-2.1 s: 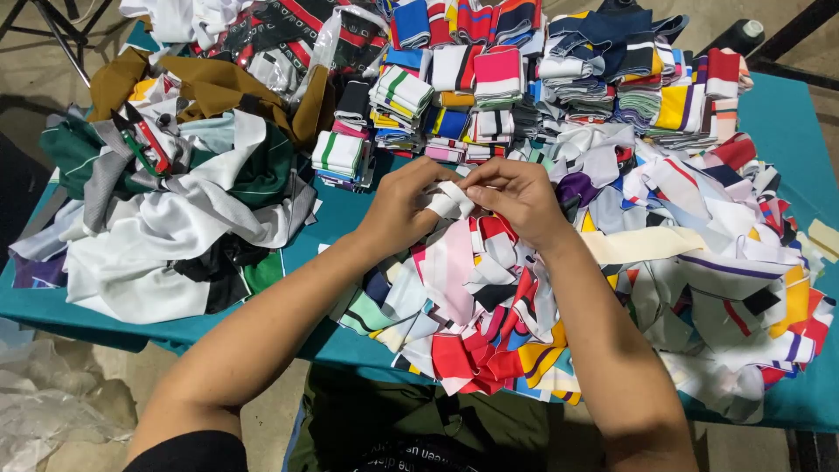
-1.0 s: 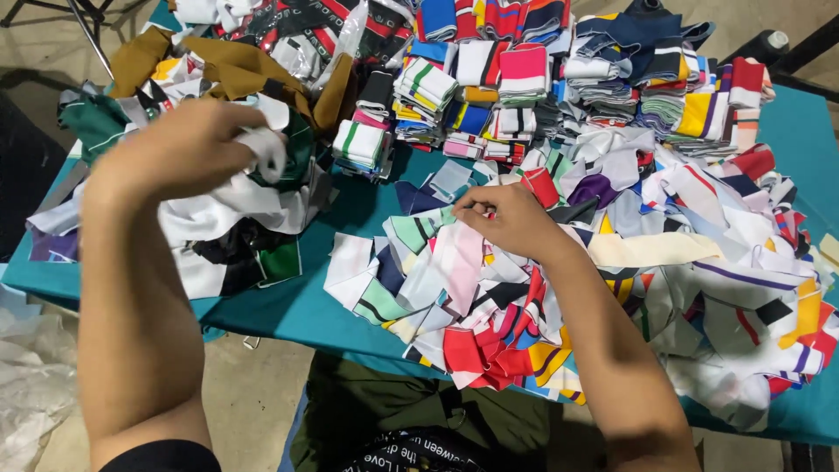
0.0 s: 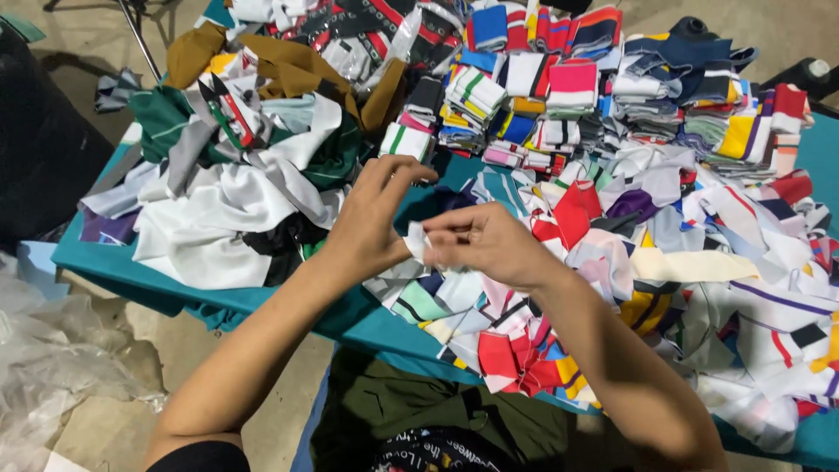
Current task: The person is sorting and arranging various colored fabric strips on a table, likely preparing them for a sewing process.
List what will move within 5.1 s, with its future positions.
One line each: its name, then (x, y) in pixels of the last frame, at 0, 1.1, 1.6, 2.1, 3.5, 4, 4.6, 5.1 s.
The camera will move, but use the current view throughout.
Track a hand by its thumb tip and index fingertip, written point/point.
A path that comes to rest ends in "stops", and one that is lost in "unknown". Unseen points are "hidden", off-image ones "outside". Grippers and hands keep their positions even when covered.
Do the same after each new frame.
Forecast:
white fabric strip: (417, 243) (391, 174) hidden hidden hidden hidden hidden hidden
teal fabric strip with white stripes: (497, 187) (497, 187) (497, 187) hidden (506, 198) (492, 201) (494, 206) (516, 186)
left hand: (439, 228)/(440, 180) (386, 171)/(387, 144) unknown
right hand: (427, 258)/(419, 237) (485, 202)/(493, 195) (471, 225)/(469, 221) (615, 199)/(516, 161) (529, 187)/(531, 197) (513, 213)/(519, 208) (508, 209)/(529, 197) (561, 163)/(551, 163)

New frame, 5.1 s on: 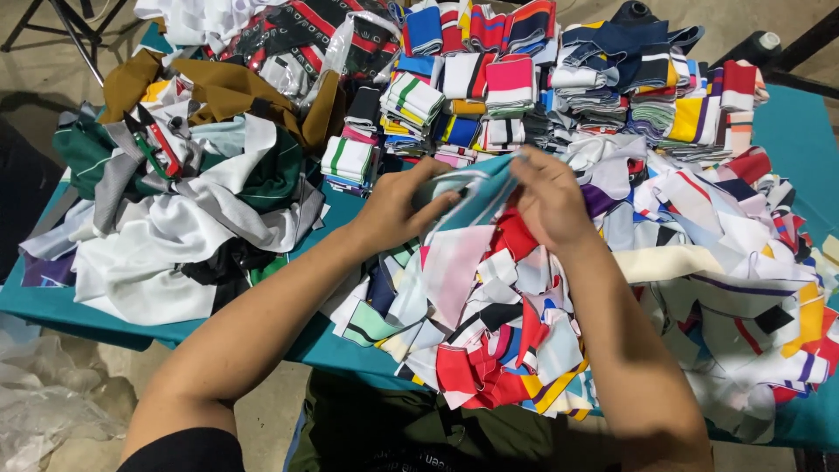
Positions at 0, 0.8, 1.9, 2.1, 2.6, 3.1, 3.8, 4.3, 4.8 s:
teal fabric strip with white stripes: (472, 190) (511, 181) (470, 198) (472, 195) (532, 152) (464, 184) (432, 172) (424, 170) (435, 172)
left hand: (455, 193)/(449, 184) (465, 226)/(456, 237) (455, 219)/(444, 224) (452, 206)/(447, 206) (451, 213)/(458, 209) (438, 182)/(461, 205) (422, 181)/(417, 146) (419, 167)/(425, 156) (432, 183)/(438, 163)
right hand: (512, 164)/(503, 164) (559, 135)/(548, 135) (498, 193)/(489, 193) (500, 184)/(493, 186) (549, 117)/(533, 110) (468, 170)/(458, 135) (474, 166)/(482, 159) (502, 164)/(504, 144) (468, 173)/(504, 203)

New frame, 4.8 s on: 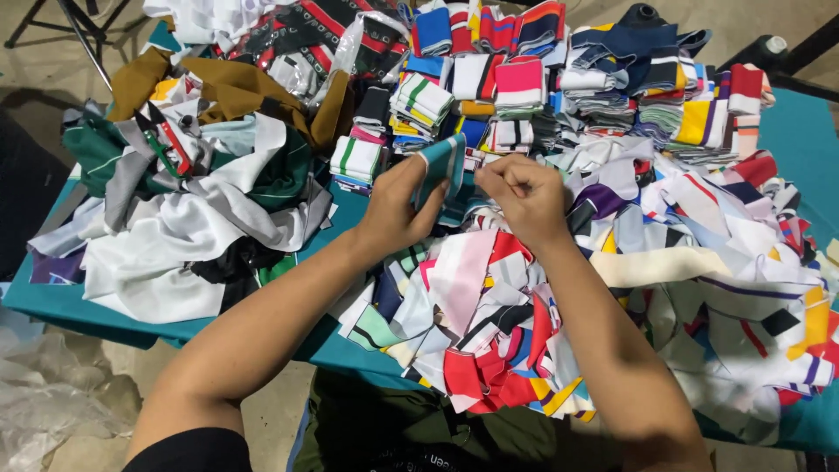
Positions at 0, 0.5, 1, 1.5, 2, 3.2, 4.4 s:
teal fabric strip with white stripes: (443, 170) (448, 177) (466, 176) (467, 219) (468, 214) (466, 203) (450, 210)
left hand: (440, 181)/(447, 162) (440, 189)/(451, 157) (438, 164)/(428, 184) (474, 206)/(480, 167) (457, 197)/(460, 193) (448, 188)/(467, 186) (462, 213)/(459, 195)
right hand: (476, 172)/(512, 203) (452, 210)/(445, 200) (479, 171)/(472, 185) (464, 199)/(454, 208) (505, 189)/(507, 168) (464, 216)/(463, 195) (467, 213)/(472, 205)

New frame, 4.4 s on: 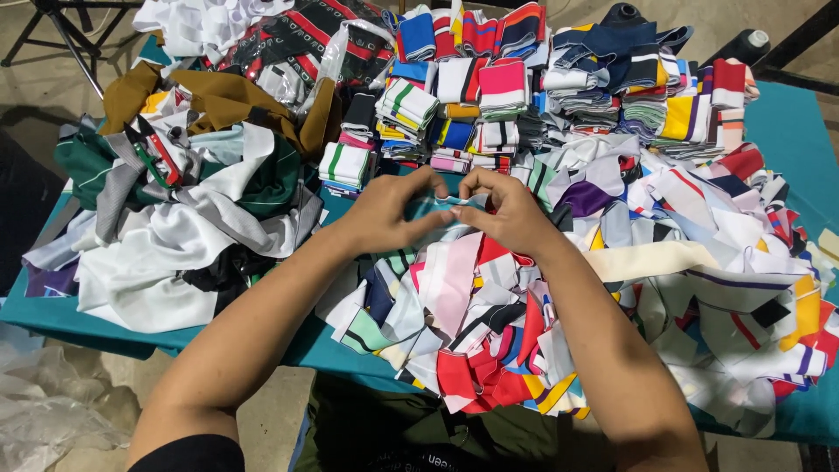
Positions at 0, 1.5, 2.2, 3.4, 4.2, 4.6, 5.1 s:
teal fabric strip with white stripes: (439, 210) (450, 234) (471, 215) (447, 209) stops
left hand: (450, 213)/(447, 195) (447, 295)/(443, 284) (486, 222)/(460, 227) (457, 205)/(446, 218) (461, 208)/(469, 217) stops
right hand: (456, 213)/(461, 204) (643, 238)/(662, 207) (587, 269)/(592, 248) (478, 177)/(467, 181) (460, 197)/(450, 189) (457, 208)/(451, 197) (460, 211)/(454, 205)

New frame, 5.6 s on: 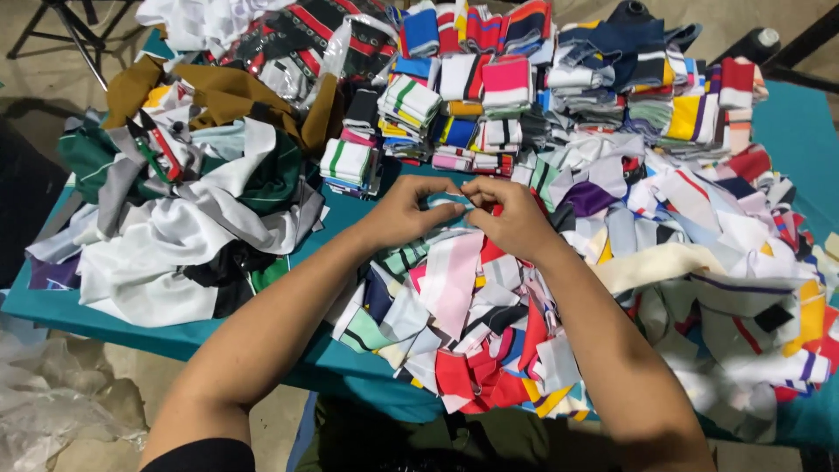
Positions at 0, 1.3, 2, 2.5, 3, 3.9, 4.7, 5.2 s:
left hand: (461, 206)/(465, 211) (461, 192)/(460, 203) (465, 198)/(462, 204) (459, 192)/(463, 196) (453, 198)/(458, 204) (459, 197)/(475, 198) (457, 192)/(472, 193) (448, 197)/(459, 197)
right hand: (474, 214)/(457, 197) (474, 197)/(458, 196) (468, 215)/(459, 202) (470, 201)/(467, 202) (492, 177)/(489, 161) (477, 178)/(499, 198) (458, 204)/(458, 206) (466, 196)/(472, 204)

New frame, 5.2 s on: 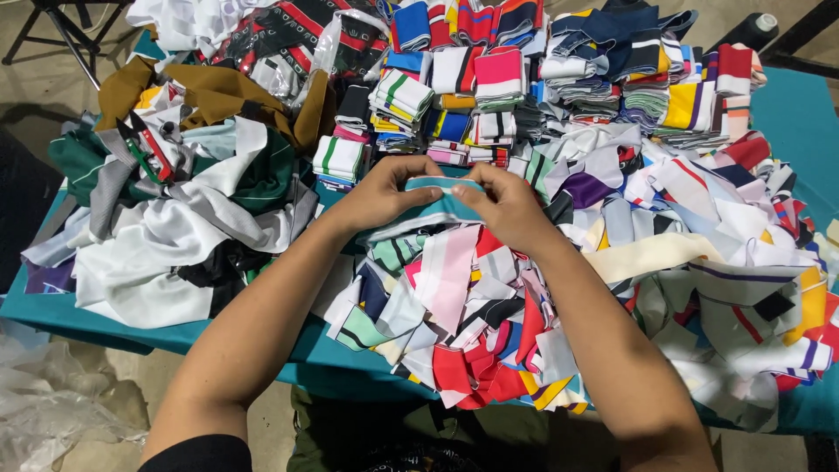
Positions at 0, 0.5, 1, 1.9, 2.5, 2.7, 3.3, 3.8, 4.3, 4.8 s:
teal fabric strip with white stripes: (433, 201) (447, 210) (450, 202) (456, 194) (428, 200) (424, 194) (438, 201) (412, 213) (426, 212) (428, 212)
left hand: (438, 194)/(449, 193) (410, 207)/(437, 204) (432, 200)/(466, 176) (474, 198)/(474, 154) (129, 45)/(135, 26) (324, 98)/(323, 71) (428, 188)/(426, 196) (420, 195)/(437, 200) (422, 210)/(442, 198) (426, 209)/(433, 209)
right hand: (457, 192)/(464, 200) (445, 208)/(449, 211) (446, 212)/(441, 198) (463, 204)/(457, 175) (445, 189)/(459, 194) (448, 183)/(466, 197) (533, 199)/(533, 168) (446, 171)/(475, 201) (429, 203)/(435, 184) (427, 207)/(431, 189)

